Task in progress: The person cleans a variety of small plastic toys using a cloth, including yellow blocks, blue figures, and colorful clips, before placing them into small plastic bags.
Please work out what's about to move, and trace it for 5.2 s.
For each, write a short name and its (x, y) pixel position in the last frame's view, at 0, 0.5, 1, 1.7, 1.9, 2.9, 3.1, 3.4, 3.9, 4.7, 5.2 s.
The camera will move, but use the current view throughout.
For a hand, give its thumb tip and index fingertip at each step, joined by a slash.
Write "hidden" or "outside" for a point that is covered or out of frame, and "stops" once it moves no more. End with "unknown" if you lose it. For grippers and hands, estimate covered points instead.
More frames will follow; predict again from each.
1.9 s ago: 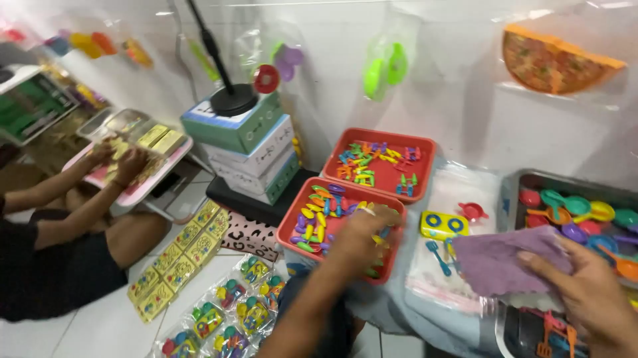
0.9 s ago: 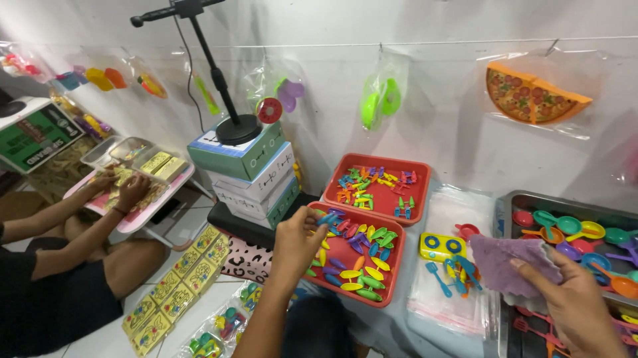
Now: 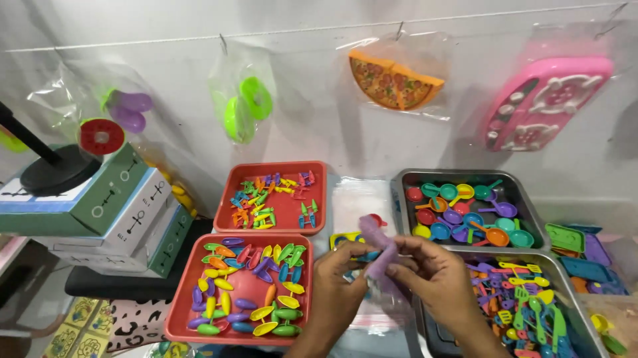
purple cloth: (381, 254) (393, 281) (404, 272) (396, 274) (401, 274) (403, 272) (417, 256) (393, 264) (397, 269) (403, 266) (401, 264)
left hand: (375, 271)/(375, 254) (372, 279)/(382, 259) (380, 286)/(387, 264) (378, 270)/(379, 254) (381, 275)/(383, 255) (372, 270)/(372, 253) (371, 266)/(364, 249) (365, 256)/(368, 249) (384, 271)/(376, 256) (383, 278)/(383, 258) (376, 274)/(385, 250)
right hand: (394, 272)/(391, 241) (398, 271)/(389, 269) (406, 263)/(396, 252) (400, 267)/(394, 253) (402, 265)/(395, 258) (414, 259)/(401, 259) (435, 238)/(415, 236) (396, 269)/(391, 245) (399, 274)/(391, 251) (400, 263)/(394, 274) (400, 258)/(403, 277)

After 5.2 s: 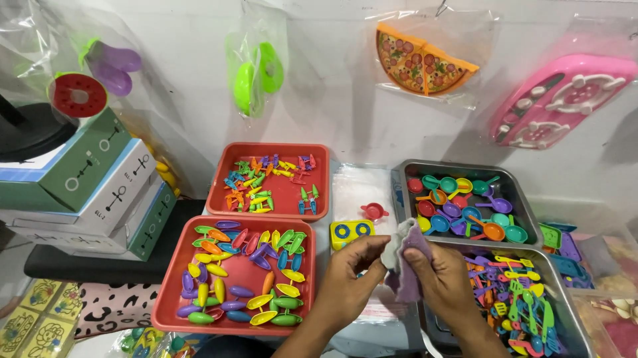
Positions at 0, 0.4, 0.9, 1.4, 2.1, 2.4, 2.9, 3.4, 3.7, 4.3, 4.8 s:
purple cloth: (407, 259) (409, 262) (407, 261) (410, 258) (482, 226) (463, 230) (400, 176) stops
bunch of blue toy utensils: hidden hidden hidden hidden (373, 265) (373, 265) (373, 265) (369, 232) stops
orange toy pan: hidden hidden hidden hidden (394, 259) (394, 259) hidden hidden hidden (389, 239) (385, 243)
left hand: (382, 268)/(392, 244) (393, 272)/(401, 251) (396, 265)/(395, 246) (380, 246)/(382, 238) (373, 236)/(366, 210) (356, 272)/(351, 246) (355, 274)/(348, 236) (357, 282)/(357, 223) (347, 266)/(350, 218) (337, 266)/(353, 237) (334, 277)/(361, 235)
right hand: (408, 253)/(408, 272) (408, 252)/(400, 263) (402, 254)/(391, 250) (419, 247)/(406, 241) (492, 219)/(487, 231) (473, 227)/(472, 216) (385, 251)/(394, 213) (374, 254)/(381, 237) (376, 278)/(382, 260) (376, 296)/(383, 284) (384, 263)/(383, 262)

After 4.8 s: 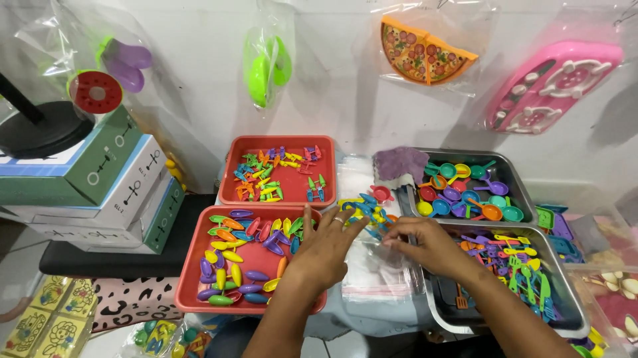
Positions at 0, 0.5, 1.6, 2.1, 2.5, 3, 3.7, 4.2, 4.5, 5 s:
yellow toy stove with blue burners: (358, 210) (358, 210) (358, 210) (358, 210) (360, 206) (349, 189) (413, 218) (412, 214) (407, 262) (395, 293)
clear plastic bag: (379, 254) (381, 243) (353, 253) (368, 227) (362, 235) (351, 236) (371, 239) (384, 245) (376, 251) (371, 247)
left hand: (338, 262)/(363, 221) (371, 246)/(377, 245) (338, 232)/(339, 250) (358, 214)/(364, 206) (331, 200)/(336, 193) (327, 203)/(334, 196) (363, 214)/(376, 209) (375, 222)/(378, 215) (368, 216)/(374, 214) (355, 217)/(356, 201)
right hand: (385, 246)/(385, 246) (380, 239)/(376, 227) (362, 280)/(351, 268) (382, 245)/(378, 233) (359, 225)/(360, 175) (348, 207)/(350, 162) (425, 200)/(423, 193) (416, 230)/(415, 208) (418, 275)/(399, 262) (409, 302)/(399, 297)

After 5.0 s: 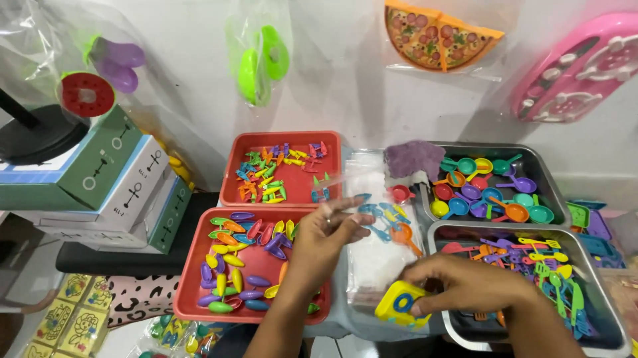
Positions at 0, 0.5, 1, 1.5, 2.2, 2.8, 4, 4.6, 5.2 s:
yellow toy stove with blue burners: (404, 303) (446, 215) (433, 212) (426, 222) (429, 220) (422, 220) (417, 231) (423, 233) (424, 237)
clear plastic bag: (377, 254) (387, 249) (395, 266) (399, 271) (400, 271) (398, 271) (399, 269) (403, 269) (404, 273)
left hand: (359, 220)/(361, 202) (377, 227)/(384, 223) (401, 253)/(405, 248) (402, 256)/(406, 253) (404, 257)/(407, 253) (403, 256)/(408, 246) (398, 248)/(400, 256) (407, 247)/(414, 244) (406, 246)/(415, 248)
right hand: (420, 314)/(408, 307) (460, 217)/(459, 193) (448, 225)/(457, 197) (442, 233)/(445, 208) (443, 231)/(444, 203) (436, 229)/(443, 189) (431, 231)/(430, 213) (424, 244)/(424, 216) (417, 257)/(416, 223)

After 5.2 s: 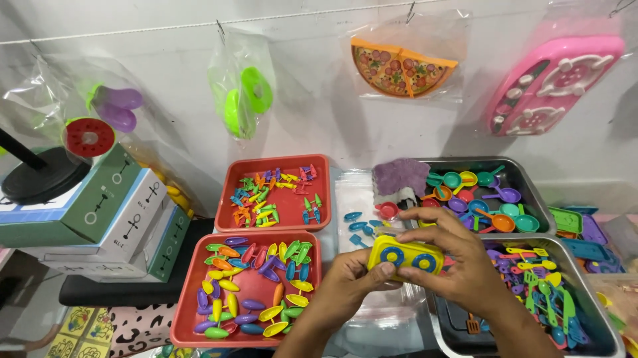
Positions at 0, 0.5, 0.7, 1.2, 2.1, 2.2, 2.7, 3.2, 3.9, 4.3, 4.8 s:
yellow toy stove with blue burners: (406, 258) (401, 264) (399, 267) (397, 270) (397, 278) (397, 278) (394, 268) (395, 266) (394, 265) (392, 268) (388, 273)
clear plastic bag: (391, 293) (390, 296) (390, 298) (390, 300) (390, 307) (388, 307) (390, 302) (388, 301) stops
left hand: (390, 267)/(401, 267) (388, 264)/(398, 264) (386, 264)/(398, 262) (386, 263)/(398, 254) (388, 266)/(400, 256) (387, 268)/(401, 257) (392, 287)/(396, 249) (386, 274)/(393, 261) (378, 260)/(389, 250) stops
right hand: (401, 277)/(398, 244) (400, 277)/(392, 248) (400, 277)/(389, 251) (402, 280)/(386, 255) (396, 288)/(382, 262) (398, 287)/(383, 263) (422, 259)/(423, 257) (417, 265)/(415, 252) (414, 262)/(414, 257) (410, 264)/(410, 259) (408, 268)/(406, 265)

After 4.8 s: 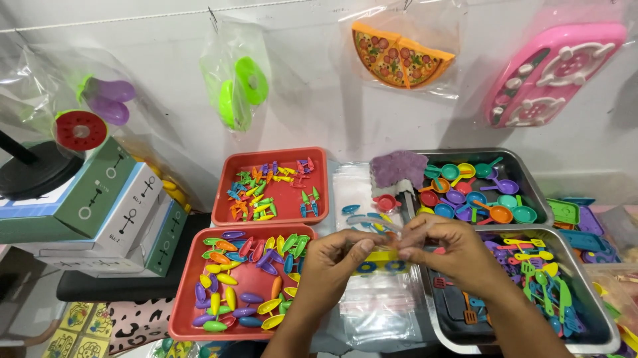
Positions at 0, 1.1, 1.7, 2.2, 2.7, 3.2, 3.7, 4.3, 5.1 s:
yellow toy stove with blue burners: (383, 262) (381, 292) (376, 323) (371, 313) (356, 317) (356, 316) (356, 314) (374, 309) (373, 308)
clear plastic bag: (379, 289) (375, 275) (369, 286) (366, 278) (351, 280) (353, 277) (356, 280) (374, 281) (373, 283)
bunch of blue toy utensils: (376, 221) (376, 221) (376, 221) (376, 221) (355, 244) (347, 243) (391, 222) (445, 217) (392, 219)
left hand: (370, 246)/(381, 244) (359, 237)/(370, 228) (360, 237)/(370, 229) (353, 228)/(362, 218) (342, 231)/(353, 223) (340, 233)/(349, 226) (353, 235)/(364, 226) (377, 244)/(385, 236) (386, 257)/(392, 257)
right hand: (403, 257)/(401, 254) (394, 287)/(388, 277) (392, 291)/(389, 292) (394, 249)/(396, 235) (393, 230)/(394, 224) (399, 225)/(394, 210) (460, 214)/(458, 193) (481, 220)/(493, 203) (434, 226)/(447, 203)

